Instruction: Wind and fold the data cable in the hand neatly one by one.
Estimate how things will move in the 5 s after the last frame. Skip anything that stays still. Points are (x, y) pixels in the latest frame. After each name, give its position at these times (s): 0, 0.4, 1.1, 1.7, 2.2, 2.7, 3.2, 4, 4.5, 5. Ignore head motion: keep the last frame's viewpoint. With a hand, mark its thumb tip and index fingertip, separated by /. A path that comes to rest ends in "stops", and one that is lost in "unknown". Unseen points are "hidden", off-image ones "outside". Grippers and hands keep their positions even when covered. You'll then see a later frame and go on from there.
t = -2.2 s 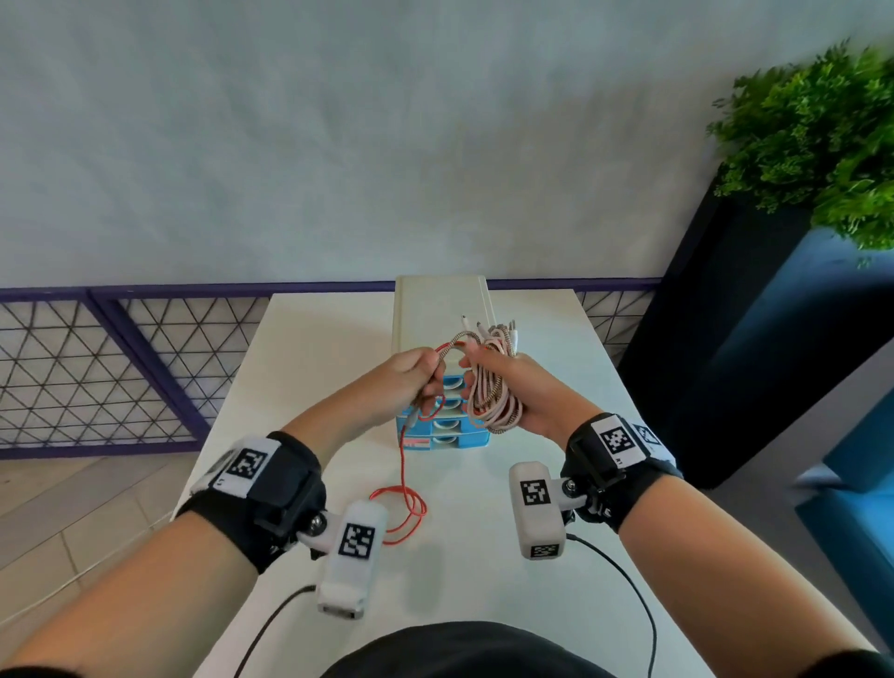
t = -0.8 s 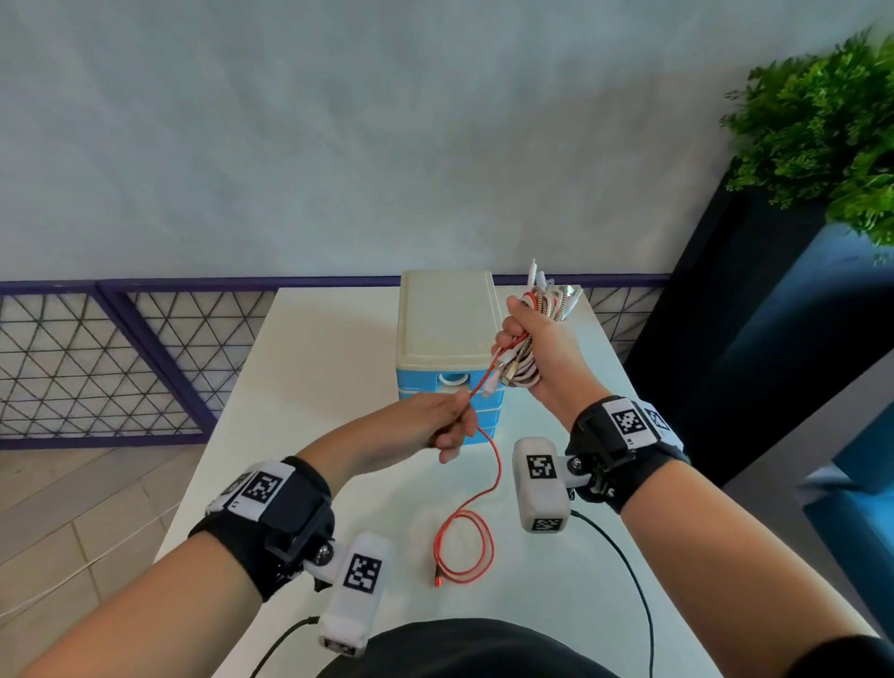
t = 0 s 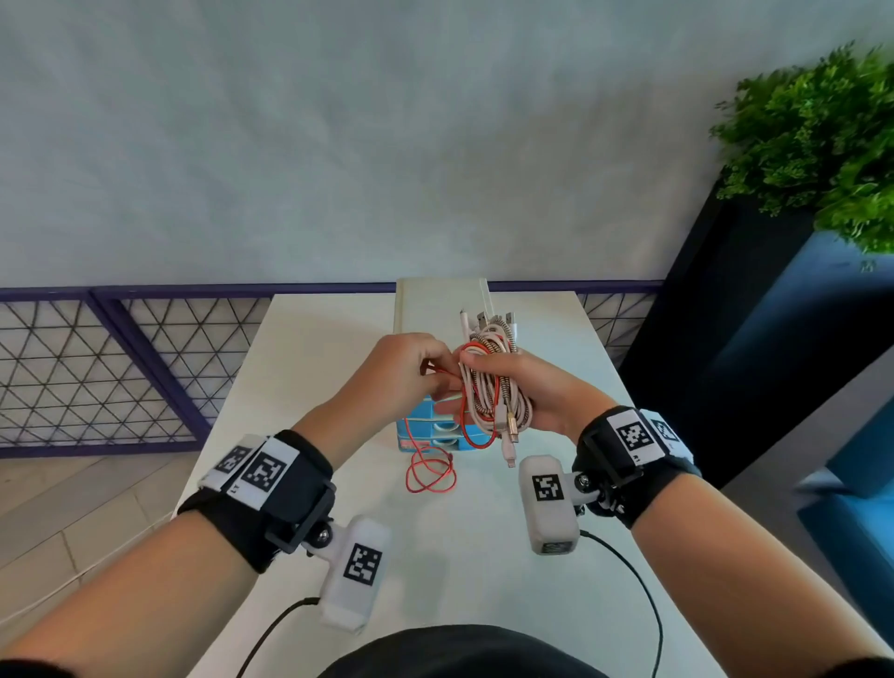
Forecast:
bundle of white and red data cables: (489, 383) (493, 392) (498, 382) (501, 364) (517, 355) (493, 379) (500, 371) (484, 372) (509, 349) (528, 345)
left hand: (455, 381)/(459, 376) (462, 383)/(437, 386) (479, 369)/(488, 369) (478, 373)/(476, 407) (460, 412)/(458, 412) (475, 402)/(439, 364) (421, 346)/(403, 388) (475, 368)/(478, 389) (462, 375)/(462, 410) (439, 430)/(437, 436)
right hand: (458, 364)/(448, 372) (460, 387)/(446, 378) (483, 328)/(465, 367) (479, 350)/(473, 338) (491, 335)/(484, 339) (463, 383)/(453, 383) (477, 366)/(469, 354) (467, 325)/(460, 373) (493, 342)/(493, 338) (509, 326)/(506, 329)

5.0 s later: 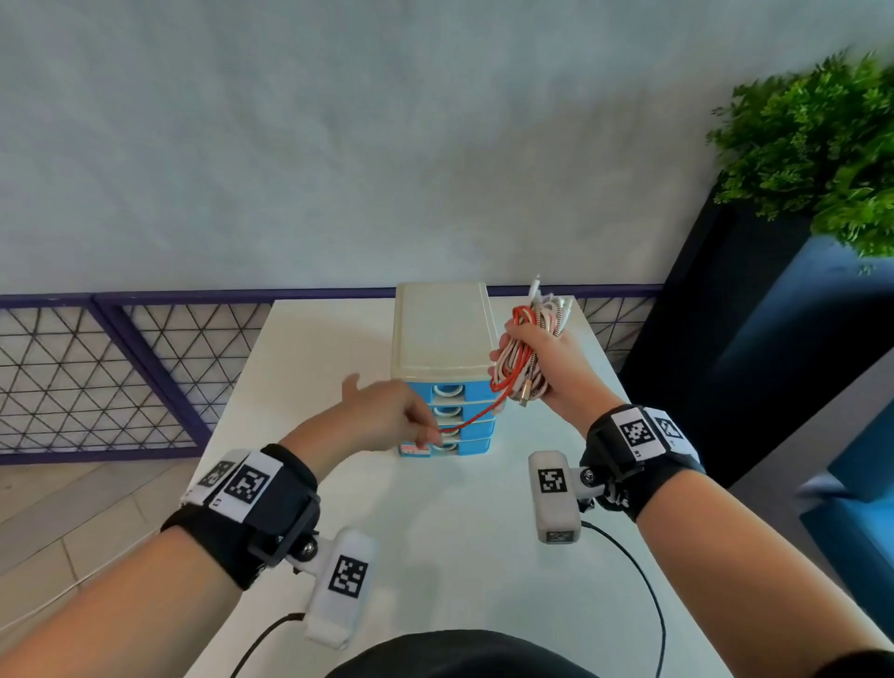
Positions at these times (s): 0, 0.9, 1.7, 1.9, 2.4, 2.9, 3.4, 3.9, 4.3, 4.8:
bundle of white and red data cables: (527, 350) (509, 368) (532, 359) (514, 367) (497, 373) (492, 369) (527, 346) (519, 362) (485, 381) (520, 368)
left hand: (439, 435)/(437, 441) (411, 372)/(416, 376) (374, 371)/(389, 382) (400, 380)/(413, 392) (464, 393)/(454, 417) (479, 385)/(460, 414) (468, 402)/(455, 437) (434, 408)/(447, 406) (462, 385)/(449, 359) (421, 359)/(435, 377)
right hand: (508, 331)/(505, 334) (494, 369)/(490, 366) (521, 351)/(518, 353) (497, 359)/(494, 357) (478, 332)/(478, 352) (491, 321)/(471, 349) (507, 340)/(508, 328) (499, 355)/(493, 350) (461, 378)/(451, 378) (494, 356)/(499, 360)

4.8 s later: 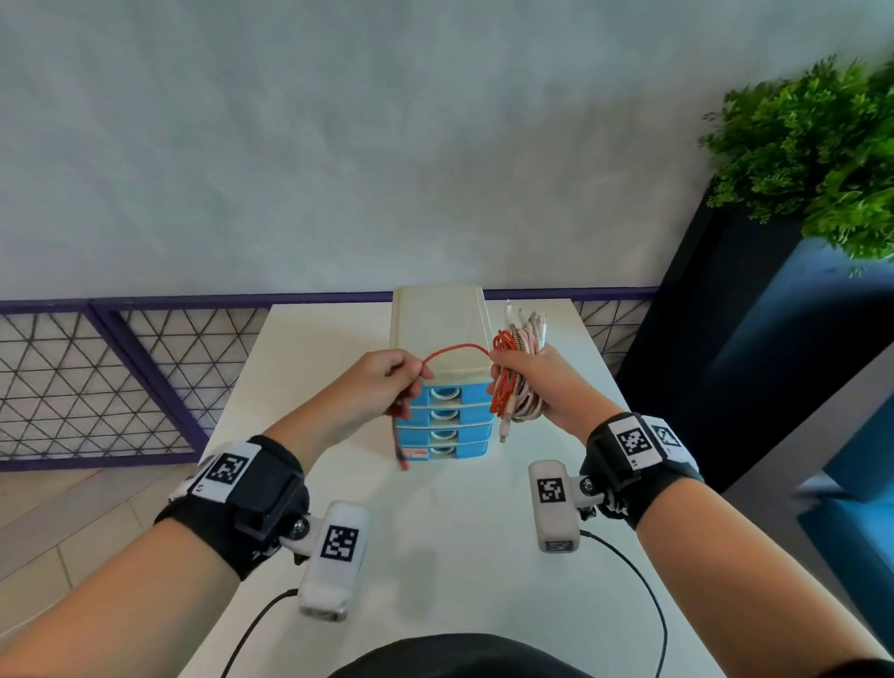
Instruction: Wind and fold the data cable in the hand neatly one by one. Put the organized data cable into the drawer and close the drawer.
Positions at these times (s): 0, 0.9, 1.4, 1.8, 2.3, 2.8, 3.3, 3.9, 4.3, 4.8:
bundle of white and red data cables: (515, 370) (510, 368) (471, 396) (474, 430) (460, 425) (443, 434) (433, 417) (468, 378) (457, 411) (432, 399)
blue plastic drawer: (444, 394) (444, 394) (444, 394) (444, 394) (444, 394) (444, 394) (444, 394) (440, 408) (419, 431) (419, 431)
left hand: (417, 362)/(432, 380) (434, 406)/(442, 414) (449, 395)/(441, 358) (432, 412)/(478, 348) (416, 411)/(429, 396) (434, 446)/(434, 428) (412, 371)/(421, 373) (418, 418)/(420, 373) (406, 412)/(421, 374) (401, 402)/(431, 391)
right hand: (490, 359)/(495, 362) (487, 354)/(486, 357) (435, 397)/(438, 398) (439, 425)/(436, 429) (427, 429)/(440, 398) (457, 441)/(454, 416) (457, 426)/(447, 401) (485, 413)/(477, 394) (483, 423)/(487, 414) (444, 412)/(459, 405)

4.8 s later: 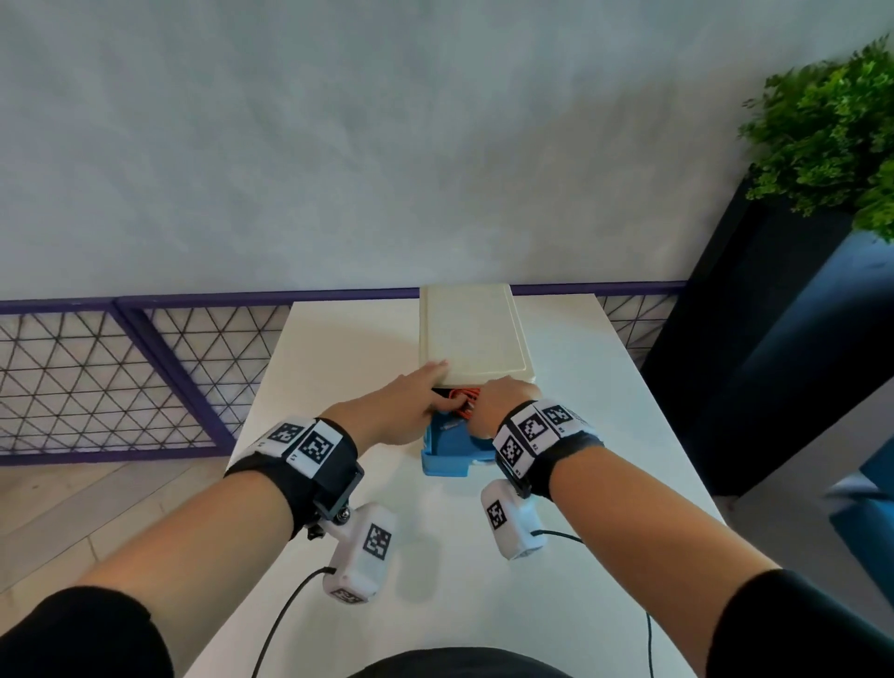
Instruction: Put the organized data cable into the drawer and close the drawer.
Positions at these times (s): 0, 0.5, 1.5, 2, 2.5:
blue plastic drawer: (454, 442) (454, 442) (454, 442) (494, 445) (496, 437)
left hand: (434, 405)/(464, 393) (437, 410)/(462, 396) (468, 470)/(463, 369) (466, 462)/(467, 377) (462, 462)/(461, 383)
right hand: (479, 415)/(493, 408) (482, 431)/(492, 401) (511, 446)/(483, 431) (508, 411)/(488, 419) (478, 401)/(486, 361)

